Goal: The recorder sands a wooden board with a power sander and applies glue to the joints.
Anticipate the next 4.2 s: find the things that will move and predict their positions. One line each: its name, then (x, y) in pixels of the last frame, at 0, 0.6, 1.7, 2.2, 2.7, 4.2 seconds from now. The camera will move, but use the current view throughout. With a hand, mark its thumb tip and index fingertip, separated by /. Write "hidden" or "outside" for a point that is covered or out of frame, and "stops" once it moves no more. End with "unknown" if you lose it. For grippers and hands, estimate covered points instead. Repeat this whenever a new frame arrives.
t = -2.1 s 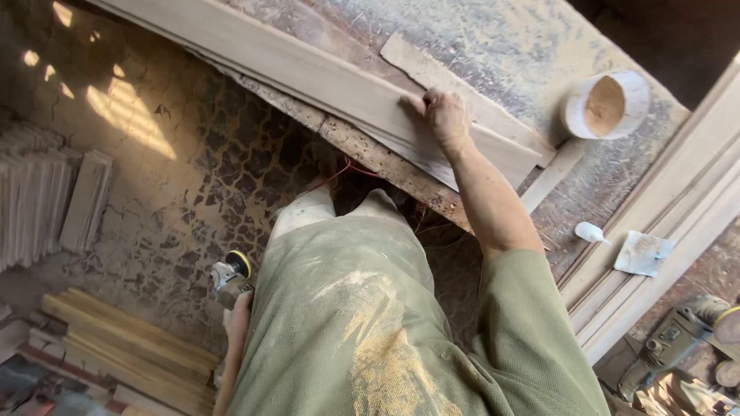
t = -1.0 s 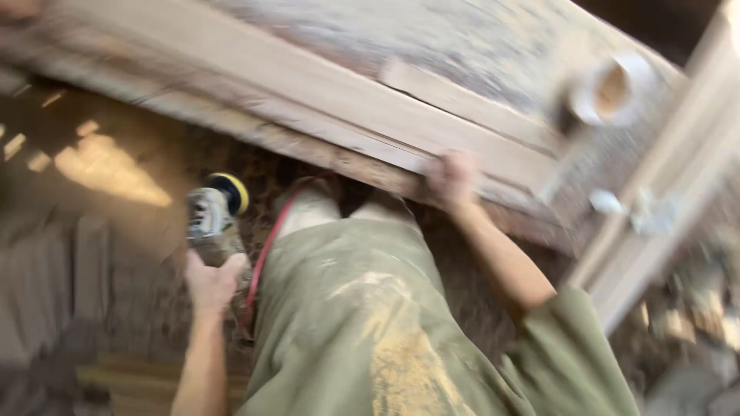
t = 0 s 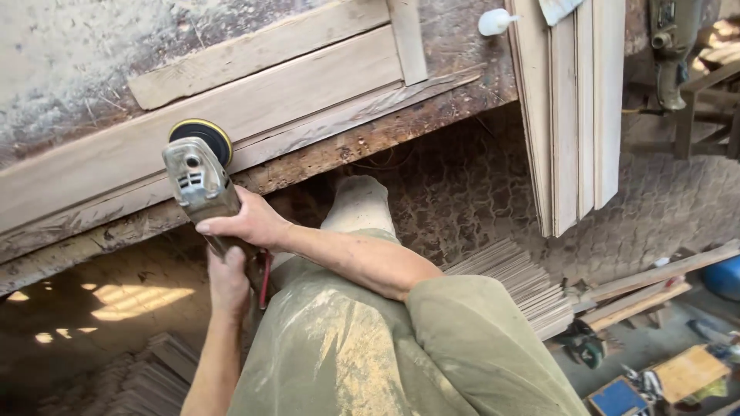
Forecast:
power sander with yellow-rimmed disc: (210, 199) (107, 286) (76, 234) stops
small white glue bottle: (495, 22) (495, 22) (495, 22) hidden hidden (328, 235)
left hand: (233, 247)/(224, 219) (120, 319)/(141, 249) (149, 219)/(122, 225) (403, 167)/(392, 136) (418, 191)/(393, 202) (341, 227)/(332, 213)
right hand: (205, 229)/(206, 201) (159, 315)/(143, 259) (480, 66)/(508, 52) (395, 149)/(392, 145) (427, 183)/(444, 175) outside

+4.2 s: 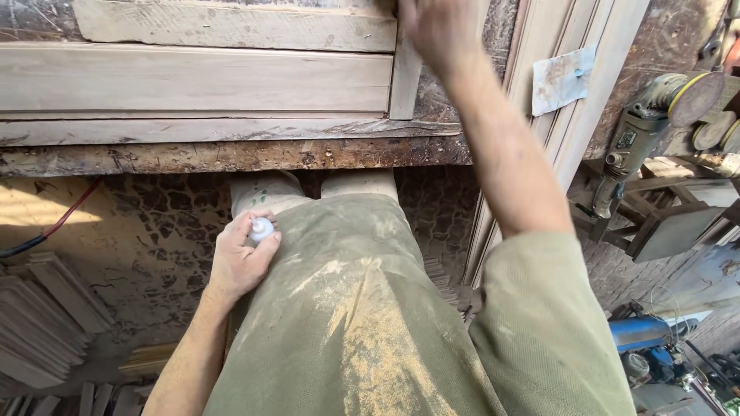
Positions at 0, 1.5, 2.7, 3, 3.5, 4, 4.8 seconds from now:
small white glue bottle: (261, 230) (313, 138) (382, 105) (378, 106) (365, 104) (357, 106) (389, 105)
left hand: (275, 235)/(270, 218) (321, 155)/(306, 131) (379, 117)/(362, 114) (372, 120)/(352, 118) (359, 119)/(341, 118) (350, 121)/(331, 118) (382, 117)/(365, 116)
right hand: outside (323, 143)/(354, 81) (418, 121)/(452, 91) stops

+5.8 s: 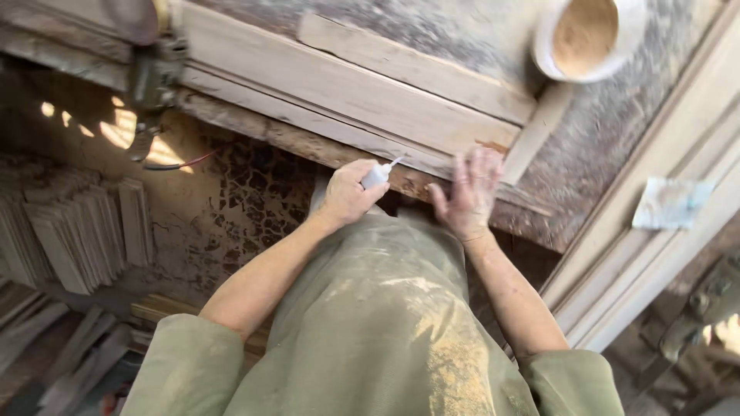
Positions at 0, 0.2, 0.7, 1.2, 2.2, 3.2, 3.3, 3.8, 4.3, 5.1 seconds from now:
power sander with yellow-rimmed disc: (153, 69) (153, 69) (153, 69) (178, 48) (160, 56) (163, 306) (157, 292) (219, 180) (255, 133) (457, 158)
small white glue bottle: (377, 176) (340, 175) (378, 152) (541, 203) (585, 204) stops
left hand: (386, 187)/(379, 172) (352, 185)/(344, 171) (346, 166)/(343, 161) (186, 82)/(160, 76) (181, 88)/(159, 63) (161, 154)/(159, 160) (136, 165)/(140, 157) (195, 237)/(194, 213) (251, 207)/(255, 200) (407, 215)/(399, 218)
right hand: (435, 184)/(461, 152) (390, 177)/(404, 135) (368, 161)/(377, 141) (528, 187)/(554, 190) (389, 189)/(399, 185) (170, 347)/(192, 258) (169, 351)/(188, 261) (185, 185)/(208, 168) (231, 142)/(251, 130) (445, 180)/(456, 162)

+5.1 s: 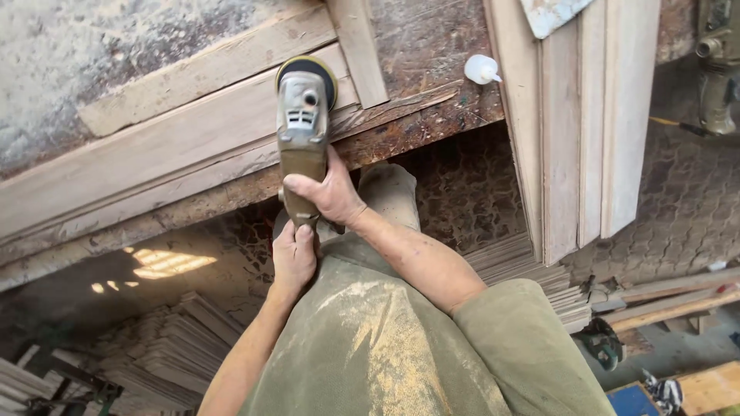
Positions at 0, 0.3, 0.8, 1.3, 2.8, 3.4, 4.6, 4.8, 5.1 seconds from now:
power sander with yellow-rimmed disc: (303, 139) (303, 145) (273, 151) (306, 131) (269, 173) (208, 205) (67, 260) (42, 272) (137, 235)
left hand: (312, 221)/(316, 223) (312, 227)/(314, 225) (291, 227)/(299, 228) (311, 220)/(311, 221) (275, 251)/(274, 248) (228, 276)/(243, 274) (106, 316)/(130, 310) (85, 325)/(118, 319) (154, 300)/(170, 293)
right hand: (292, 177)/(299, 147) (290, 184)/(295, 154) (254, 191)/(259, 163) (281, 174)/(284, 160) (257, 212)/(260, 195) (194, 248)/(202, 216) (48, 297)/(62, 264) (40, 307)/(51, 274) (126, 271)/(134, 246)

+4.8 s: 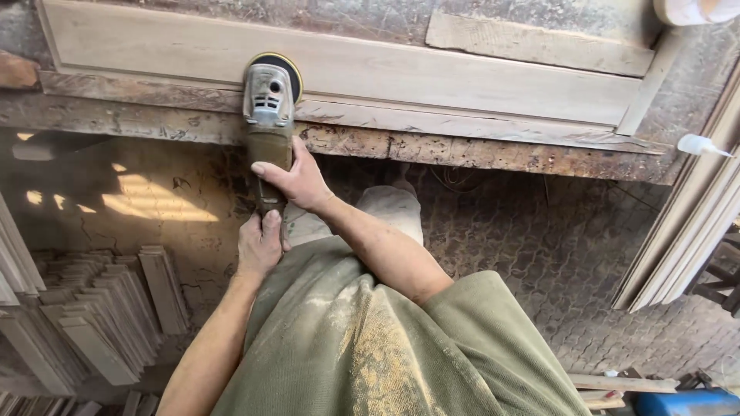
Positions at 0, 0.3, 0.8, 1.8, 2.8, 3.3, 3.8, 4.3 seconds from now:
power sander with yellow-rimmed disc: (271, 133) (408, 143) (604, 134) (58, 76) (343, 111) (536, 129) (176, 98) (182, 110)
left hand: (278, 210)/(283, 221) (387, 212)/(372, 214) (556, 180)/(517, 179) (106, 166)/(144, 187) (334, 188)/(323, 194) (491, 181)/(459, 181) (195, 187)/(213, 198) (177, 195)/(197, 208)
right hand: (263, 167)/(276, 139) (397, 171)/(395, 152) (587, 142)/(569, 130) (40, 114)/(64, 88) (333, 140)/(328, 129) (524, 143)/(505, 132) (154, 134)/(164, 123) (135, 145)/(150, 134)

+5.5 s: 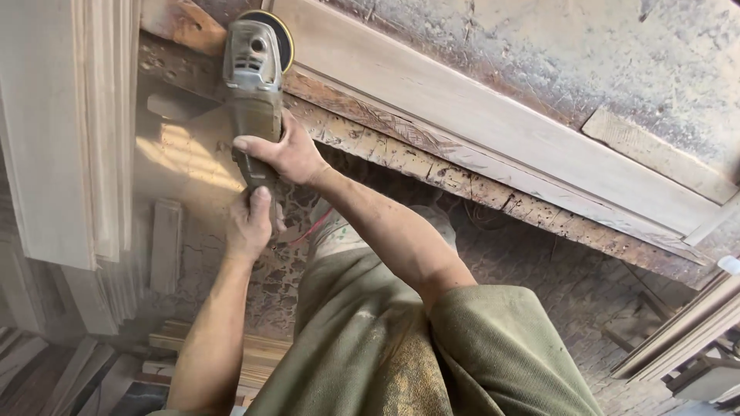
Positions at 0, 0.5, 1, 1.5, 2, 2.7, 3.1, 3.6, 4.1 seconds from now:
power sander with yellow-rimmed disc: (257, 106) (495, 187) (580, 221) (283, 111) (502, 201) (631, 324) (557, 337) (563, 391) (628, 352)
left hand: (267, 189)/(279, 202) (462, 254)/(440, 255) (533, 268)/(498, 260) (286, 198)/(299, 207) (467, 257)/(447, 264) (569, 345)/(569, 322) (511, 361)/(502, 345) (538, 390)/(535, 378) (547, 249)/(541, 235)
right hand: (246, 146)/(257, 120) (482, 218)/(472, 205) (557, 238)/(549, 221) (275, 160)/(277, 138) (511, 237)/(495, 207) (623, 336)/(613, 314) (549, 375)/(537, 352) outside (613, 372)/(626, 336)

